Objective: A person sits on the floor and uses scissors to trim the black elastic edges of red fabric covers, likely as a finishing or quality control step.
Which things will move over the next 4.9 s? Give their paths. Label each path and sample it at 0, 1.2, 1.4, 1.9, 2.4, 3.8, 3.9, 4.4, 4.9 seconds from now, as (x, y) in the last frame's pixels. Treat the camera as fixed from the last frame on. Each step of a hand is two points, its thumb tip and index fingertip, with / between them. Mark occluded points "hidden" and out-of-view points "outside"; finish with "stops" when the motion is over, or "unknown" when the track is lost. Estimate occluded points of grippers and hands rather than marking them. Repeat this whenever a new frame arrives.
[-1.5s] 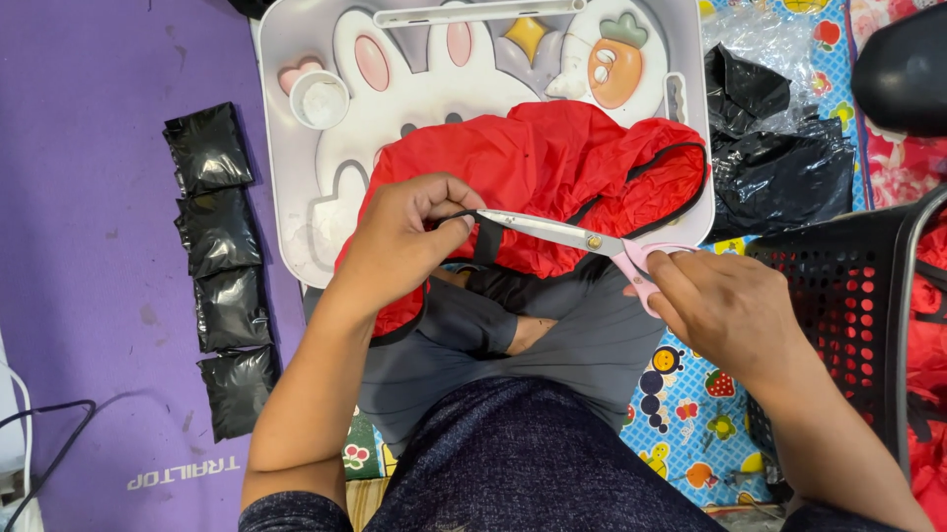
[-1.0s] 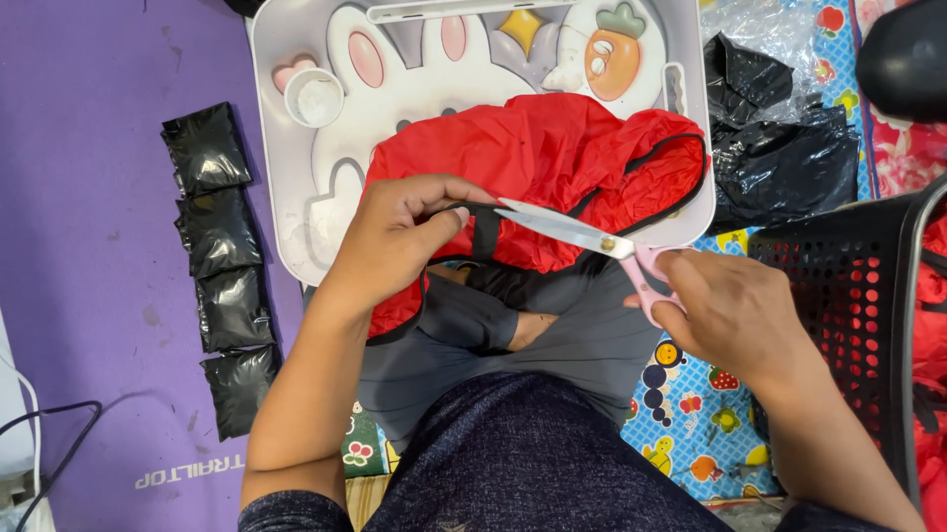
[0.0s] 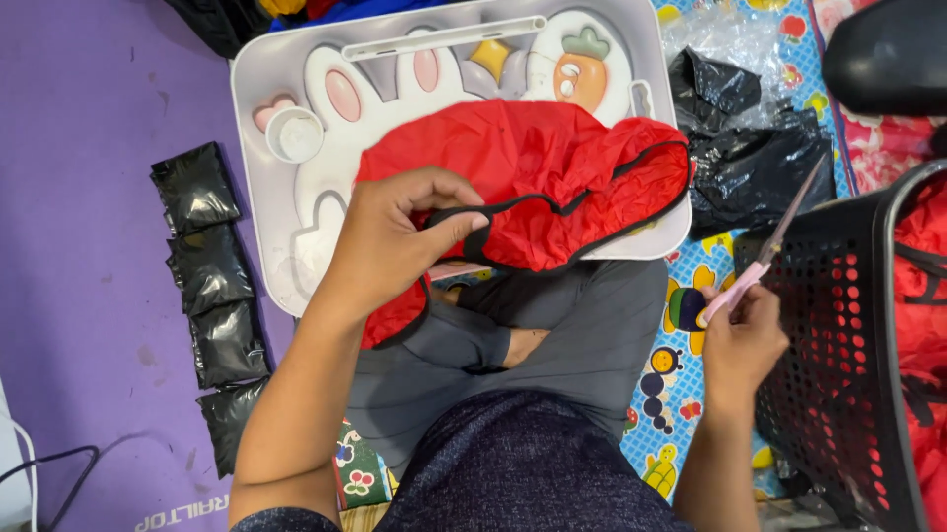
red fabric cover with black elastic trim: (518, 177) (514, 155) (516, 158) (513, 168) (492, 177) (517, 184) (513, 180) (517, 168) (508, 161)
pink-handled scissors: (767, 257) (659, 332) (659, 334) hidden hidden hidden hidden hidden hidden
left hand: (474, 228)/(477, 212) (488, 213)/(474, 247) (497, 213)/(506, 238) (498, 249)/(487, 280) (480, 283)/(480, 289) (501, 258)/(500, 265) (498, 250)/(499, 253) (511, 252)/(499, 236) (498, 247)/(488, 241)
right hand: (713, 295)/(736, 294) (660, 349)/(660, 353) (656, 352)/(653, 356) (568, 266)/(580, 265) (526, 246)/(528, 256) (535, 249)/(539, 269) (541, 247)/(546, 267) (547, 252)/(548, 263) (536, 244)/(538, 236)

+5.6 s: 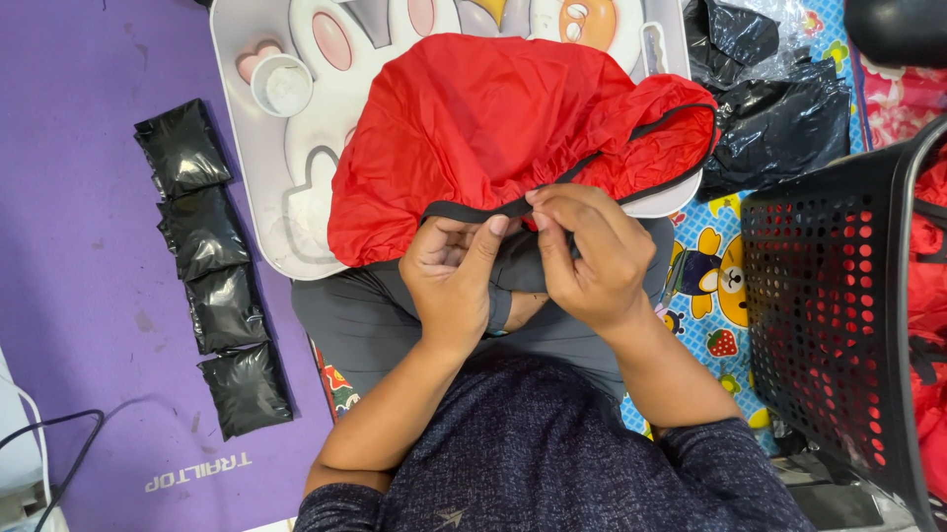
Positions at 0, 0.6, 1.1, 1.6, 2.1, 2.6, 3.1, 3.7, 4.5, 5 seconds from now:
red fabric cover with black elastic trim: (511, 130) (506, 129) (508, 124) (512, 122) (504, 124) (498, 125) (518, 135) (530, 123) (533, 119) (524, 121)
left hand: (505, 219)/(493, 218) (504, 220)/(494, 221) (503, 219)/(493, 213) (479, 217)/(468, 207) (441, 200)/(419, 196) (396, 193)/(395, 188) (406, 210)/(434, 219) (347, 213)/(387, 220) (390, 212)/(427, 219) (345, 222)/(354, 206)
right hand: (537, 203)/(532, 206) (530, 202)/(528, 203) (521, 211)/(528, 204) (540, 205)/(551, 189) (550, 200)/(543, 218) (557, 208)/(559, 217) (584, 175)/(558, 205) (676, 158)/(649, 185) (619, 164)/(592, 194) (554, 157)/(548, 172)

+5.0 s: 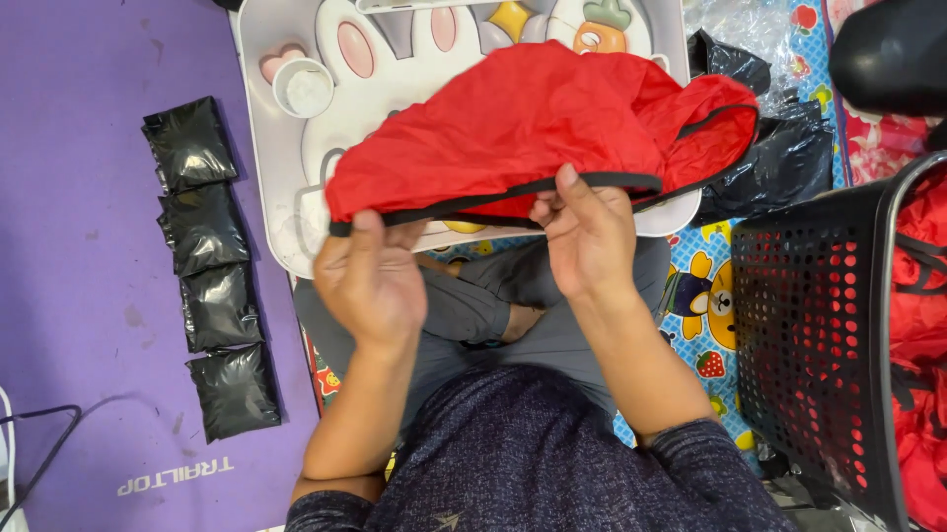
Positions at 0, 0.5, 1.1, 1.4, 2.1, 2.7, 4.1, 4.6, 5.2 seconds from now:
red fabric cover with black elastic trim: (545, 133) (461, 139) (480, 141) (479, 143) (324, 72) (391, 176) (411, 168) (424, 161) (431, 160)
left hand: (362, 219)/(372, 204) (376, 205)/(365, 177) (372, 211)/(372, 197) (367, 210)/(364, 188) (445, 97)/(416, 80) (508, 195)/(516, 198) (415, 196)/(445, 197) (397, 195)/(465, 186) (429, 197)/(500, 190)
right hand: (569, 170)/(561, 184) (587, 187)/(575, 186) (589, 189)/(594, 179) (594, 191)/(591, 184) (593, 216)/(585, 205) (595, 211)/(600, 208) (627, 190)/(615, 205) (641, 188)/(630, 202) (550, 224)/(554, 210)

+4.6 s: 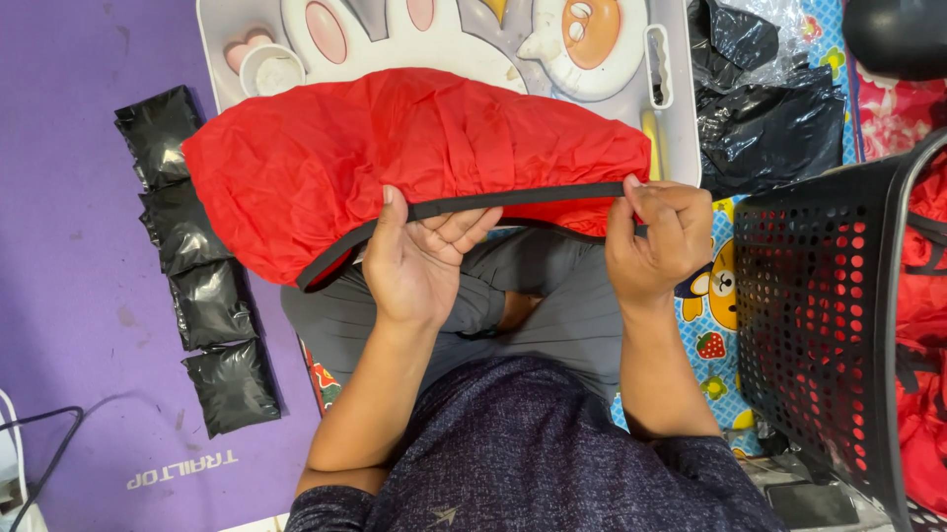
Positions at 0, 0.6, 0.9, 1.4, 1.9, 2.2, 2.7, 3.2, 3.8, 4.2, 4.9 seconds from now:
red fabric cover with black elastic trim: (407, 155) (414, 153) (423, 159) (426, 159) (429, 162) (428, 159) (428, 156) (430, 150) (434, 150) (426, 147) (432, 142)
left hand: (380, 191)/(450, 179) (414, 192)/(487, 182) (452, 200)/(510, 212) (462, 190)/(526, 196) (488, 191)/(537, 208) (466, 193)/(524, 200) (485, 200)/(486, 177) (481, 205)/(478, 186) (480, 193)/(491, 188) (445, 165)/(471, 162) (462, 168)/(467, 162)
right hand: (632, 175)/(621, 190) (538, 215)/(542, 201) (495, 207)/(496, 201) (511, 202)/(508, 200) (520, 196)/(522, 201) (503, 203)/(501, 196) (517, 191)/(517, 189) (509, 190)/(507, 194) (579, 201)/(572, 193) (665, 314)/(681, 303) (644, 329)/(643, 337)

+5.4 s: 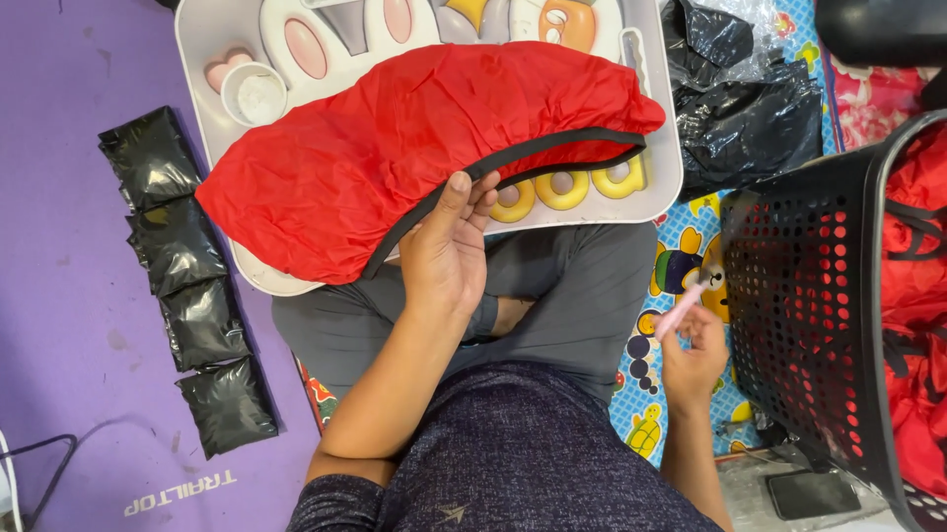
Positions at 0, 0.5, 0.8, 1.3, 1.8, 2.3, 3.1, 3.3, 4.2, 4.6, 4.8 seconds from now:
pink-handled scissors: (690, 299) (561, 256) (560, 254) (564, 252) (559, 251) (555, 248) (556, 252) (557, 247) (548, 250) (559, 247) (566, 250)
left hand: (458, 180)/(459, 168) (469, 192)/(466, 176) (470, 193)/(464, 172) (463, 196)/(461, 175) (468, 196)/(458, 173) (468, 196)/(457, 174) (446, 186)/(456, 185) (449, 189)/(450, 179) (456, 199)/(442, 171) (445, 193)/(446, 170) (435, 187)/(443, 175)
right hand: (657, 321)/(678, 308) (558, 307)/(577, 282) (564, 306)/(579, 286) (577, 302)/(587, 286) (568, 304)/(582, 285) (565, 297)/(580, 278) (564, 305)/(574, 284) (562, 303)/(574, 279) (559, 303)/(569, 287) (568, 311)/(573, 290) (570, 307)/(578, 285)

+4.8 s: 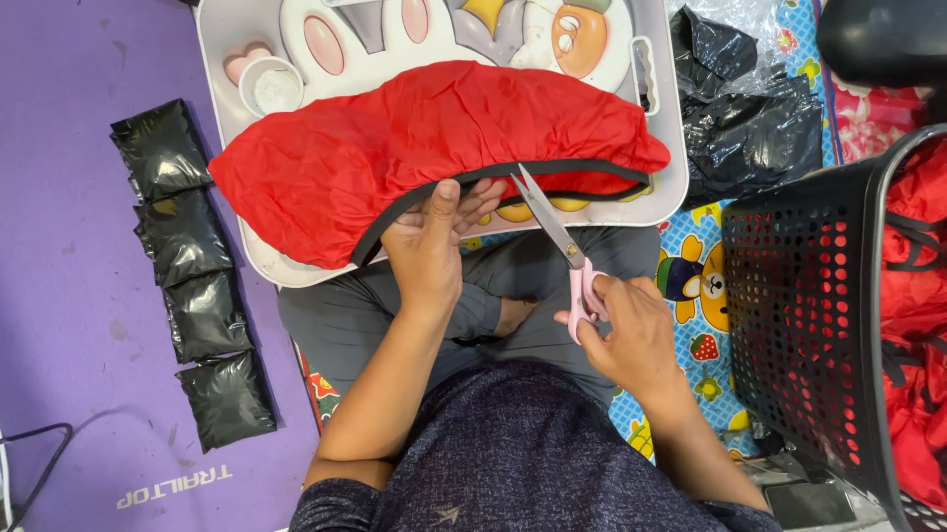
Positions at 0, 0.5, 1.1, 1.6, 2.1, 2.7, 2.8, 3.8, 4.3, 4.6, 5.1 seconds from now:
red fabric cover with black elastic trim: (426, 145) (428, 153) (429, 155) (425, 159) (420, 167) (422, 165) (421, 165) (429, 153) stops
pink-handled scissors: (574, 253) (562, 248) (561, 247) (567, 253) (569, 245) (571, 242) (579, 239) (551, 259) (569, 259) (555, 261) (552, 258)
left hand: (447, 186)/(454, 174) (455, 187)/(457, 177) (457, 185)/(463, 181) (457, 178)/(461, 188) (443, 178)/(456, 207) (438, 178)/(452, 211) (446, 178)/(458, 197) (466, 195)/(458, 178) (457, 194)/(448, 169) (459, 189)/(452, 174) (462, 194)/(452, 177)
right hand: (576, 310)/(586, 288) (576, 301)/(588, 282) (576, 305)/(587, 283) (580, 303)/(598, 279) (589, 291)/(610, 263) (598, 287)/(613, 259) (601, 289)/(617, 264) (560, 314)/(573, 297) stops

